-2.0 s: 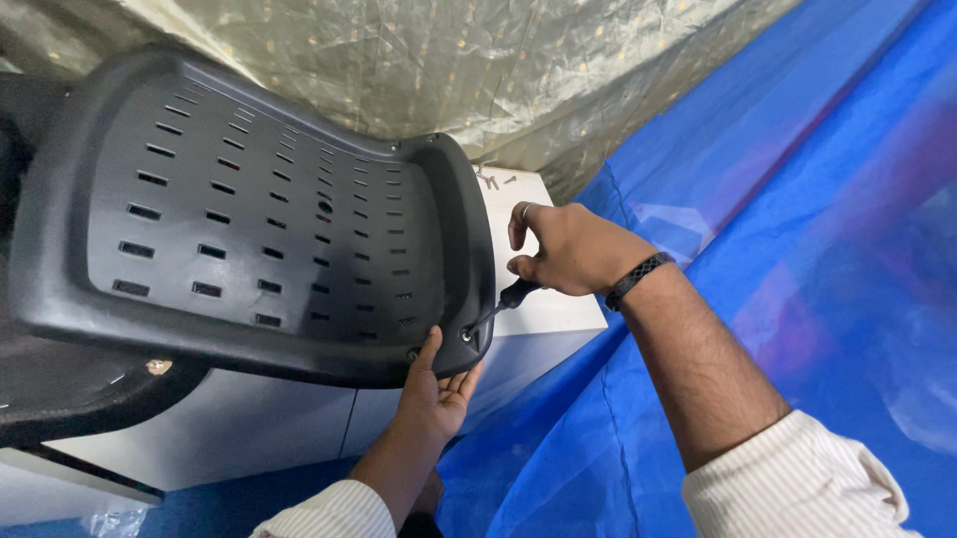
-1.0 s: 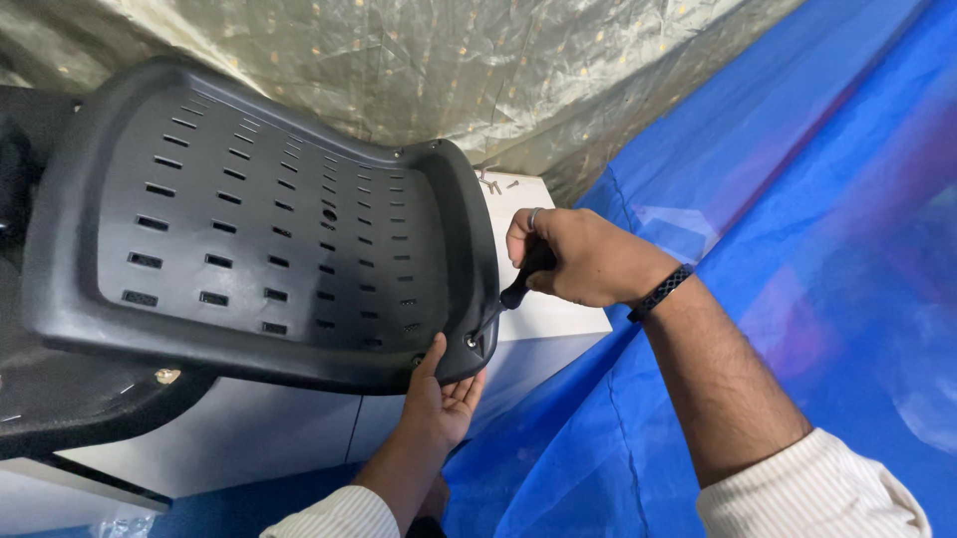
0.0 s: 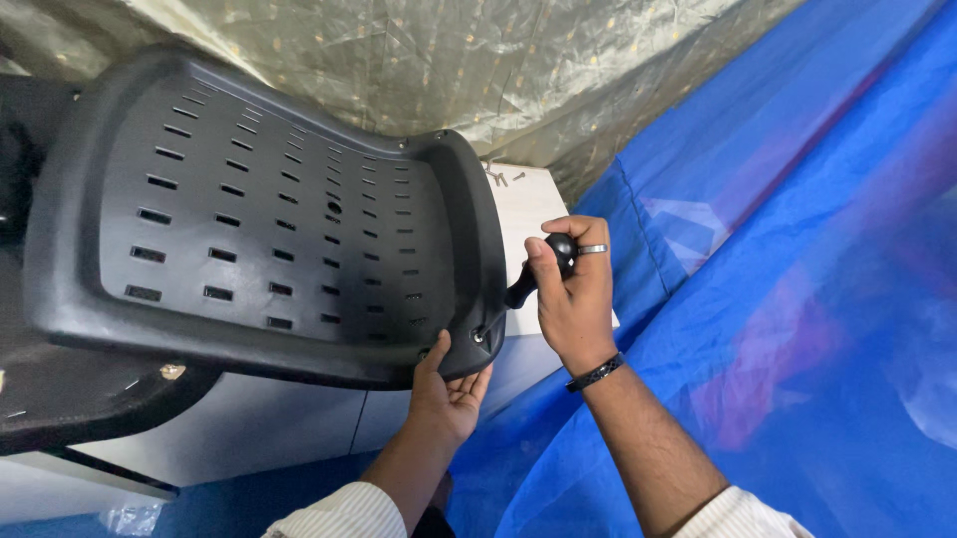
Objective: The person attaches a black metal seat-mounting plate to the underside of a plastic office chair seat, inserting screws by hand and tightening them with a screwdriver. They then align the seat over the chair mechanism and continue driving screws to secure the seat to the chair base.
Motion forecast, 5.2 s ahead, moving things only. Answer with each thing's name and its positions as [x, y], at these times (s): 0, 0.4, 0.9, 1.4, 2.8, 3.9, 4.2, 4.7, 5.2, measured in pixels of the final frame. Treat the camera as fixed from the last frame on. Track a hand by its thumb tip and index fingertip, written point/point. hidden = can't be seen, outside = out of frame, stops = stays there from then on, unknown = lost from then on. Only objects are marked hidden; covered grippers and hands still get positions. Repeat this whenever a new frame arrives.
right hand: [529, 243]/[549, 235] [548, 232]/[540, 211] [558, 226]/[542, 210] [542, 237]/[539, 213] [547, 237]/[555, 221] [526, 231]/[543, 211] [553, 231]/[546, 211] [549, 218]/[548, 206] [568, 217]/[558, 196]

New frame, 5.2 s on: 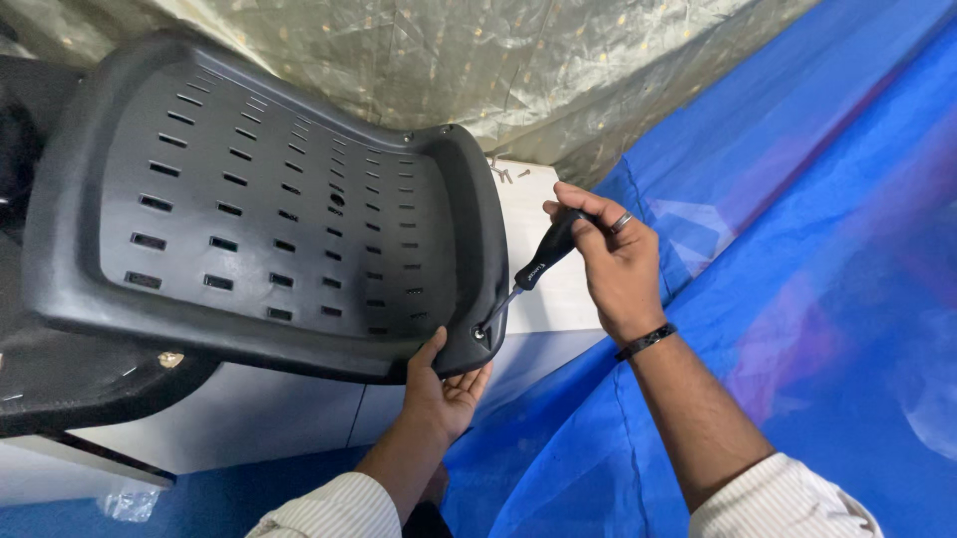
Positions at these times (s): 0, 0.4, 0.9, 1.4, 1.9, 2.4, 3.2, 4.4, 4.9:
left hand: [444, 327]/[465, 339] [443, 326]/[464, 334] [441, 326]/[463, 335] [444, 323]/[465, 335] [440, 323]/[472, 347] [500, 302]/[485, 317] [532, 279]/[519, 265] [538, 284]/[511, 249] [533, 285]/[510, 261]
right hand: [573, 215]/[563, 194] [568, 228]/[558, 205] [557, 233]/[561, 207] [542, 232]/[550, 209] [546, 224]/[544, 205] [562, 222]/[557, 202] [538, 233]/[544, 199] [546, 232]/[530, 205] [542, 229]/[533, 210]

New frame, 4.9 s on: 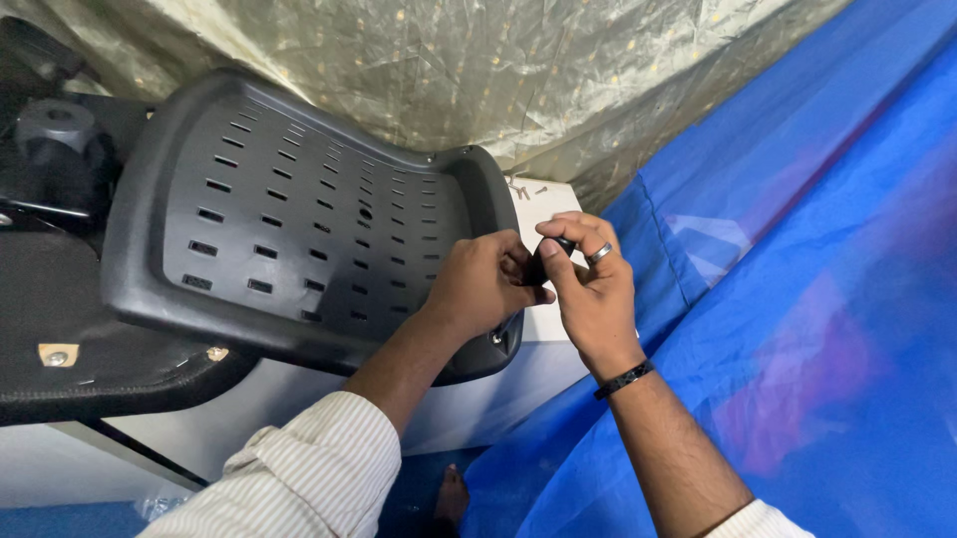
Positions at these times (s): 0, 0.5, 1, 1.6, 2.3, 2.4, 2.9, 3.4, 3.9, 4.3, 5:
left hand: [544, 298]/[522, 276] [548, 296]/[525, 270] [546, 298]/[524, 276] [540, 292]/[530, 265] [545, 301]/[532, 268] [543, 296]/[537, 264] [543, 300]/[540, 272] [537, 308]/[532, 273] [546, 311]/[530, 275] [552, 309]/[535, 281] [542, 303]/[532, 293]
right hand: [550, 243]/[542, 226] [549, 246]/[543, 224] [555, 248]/[541, 225] [565, 245]/[554, 219] [555, 242]/[559, 230] [560, 241]/[562, 226] [559, 242]/[553, 229] [553, 245]/[553, 226] [546, 255]/[548, 235] stops

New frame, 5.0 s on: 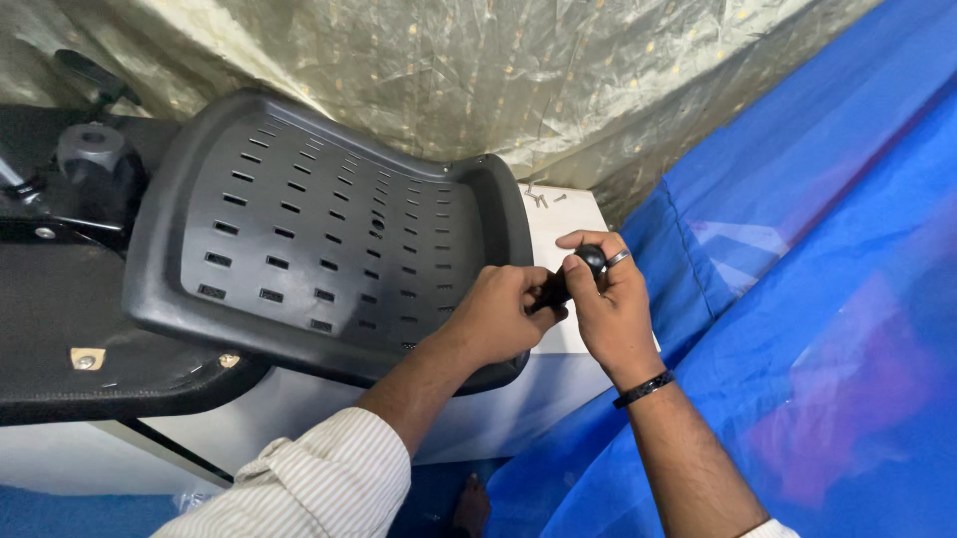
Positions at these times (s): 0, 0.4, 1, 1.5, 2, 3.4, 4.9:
black-handled screwdriver: [555, 291] [548, 289] [545, 290] [543, 284] [550, 296] [563, 294] [579, 316]
small metal screw: hidden hidden hidden [505, 355] hidden [536, 365] [548, 385]
left hand: [559, 315]/[549, 304] [562, 308]/[553, 293] [561, 316]/[542, 292] [557, 308]/[549, 292] [556, 328]/[549, 300] [562, 317]/[551, 290] [559, 328]/[569, 299]
right hand: [567, 260]/[564, 246] [558, 264]/[566, 229] [563, 253]/[566, 236] [564, 255]/[558, 239] [586, 260]/[564, 241] [582, 275]/[577, 252] [595, 292]/[604, 269]

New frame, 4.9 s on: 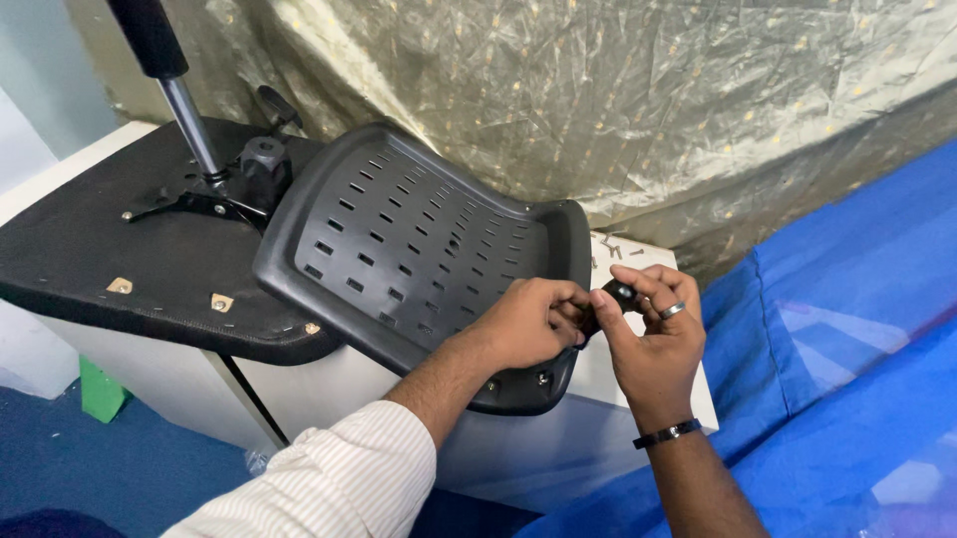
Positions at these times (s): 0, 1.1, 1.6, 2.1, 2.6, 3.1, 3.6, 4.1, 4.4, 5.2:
black-handled screwdriver: [591, 321] [588, 319] [588, 320] [585, 302] [587, 302] [585, 311] [588, 297] stops
small metal screw: [543, 380] [546, 398] [544, 393] [550, 381] [547, 366] [553, 358] [559, 350] [558, 350] [558, 350] hidden
left hand: [572, 334]/[589, 309] [602, 352]/[584, 318] [600, 343]/[587, 307] [586, 327]/[576, 300] [596, 334]/[594, 301] [570, 361]/[569, 322] [583, 322]/[578, 297] [595, 323]/[578, 299] [589, 314]/[569, 300] [602, 316]/[585, 294]
right hand: [605, 295]/[617, 272] [600, 297]/[607, 276] [607, 296]/[609, 273] [598, 275]/[599, 257] [614, 275]/[616, 255] [610, 282]/[607, 258] [606, 281]/[607, 254] [597, 284]/[602, 257] [596, 286]/[603, 255] [606, 280]/[604, 260]

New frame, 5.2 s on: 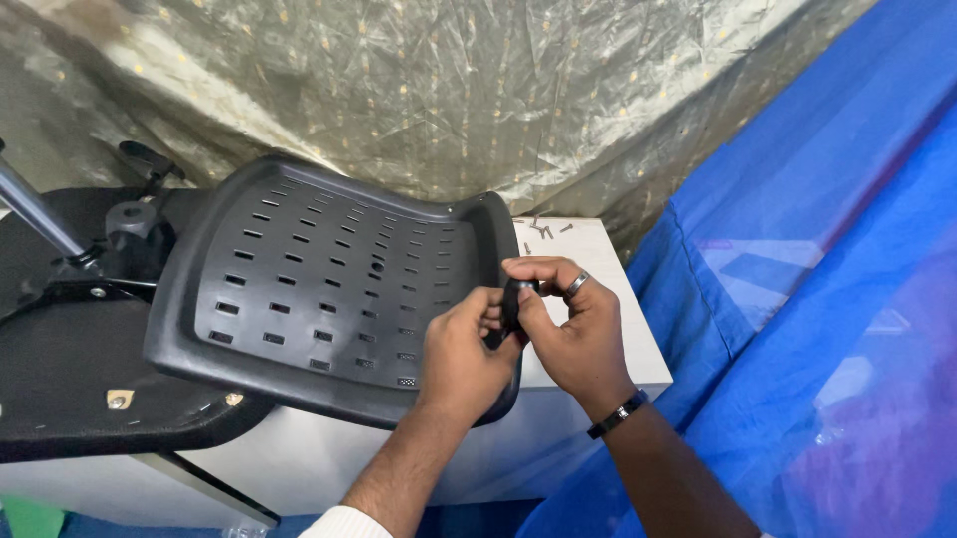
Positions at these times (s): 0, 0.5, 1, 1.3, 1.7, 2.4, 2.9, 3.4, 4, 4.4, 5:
left hand: [526, 325]/[503, 308] [521, 312]/[502, 289] [516, 325]/[501, 312] [516, 326]/[509, 305] [517, 330]/[506, 303] [523, 333]/[506, 309] [519, 335]/[488, 319] [497, 370]/[492, 349] [491, 386]/[482, 378] [496, 395]/[475, 381] [487, 390]/[475, 383]
right hand: [518, 292]/[511, 272] [510, 297]/[514, 277] [518, 300]/[509, 273] [503, 300]/[513, 269] [524, 288]/[515, 260] [515, 277]/[524, 245] [522, 274]/[514, 262] [517, 283]/[517, 267] [521, 278]/[500, 260] [494, 292]/[489, 253] [486, 290]/[474, 262]

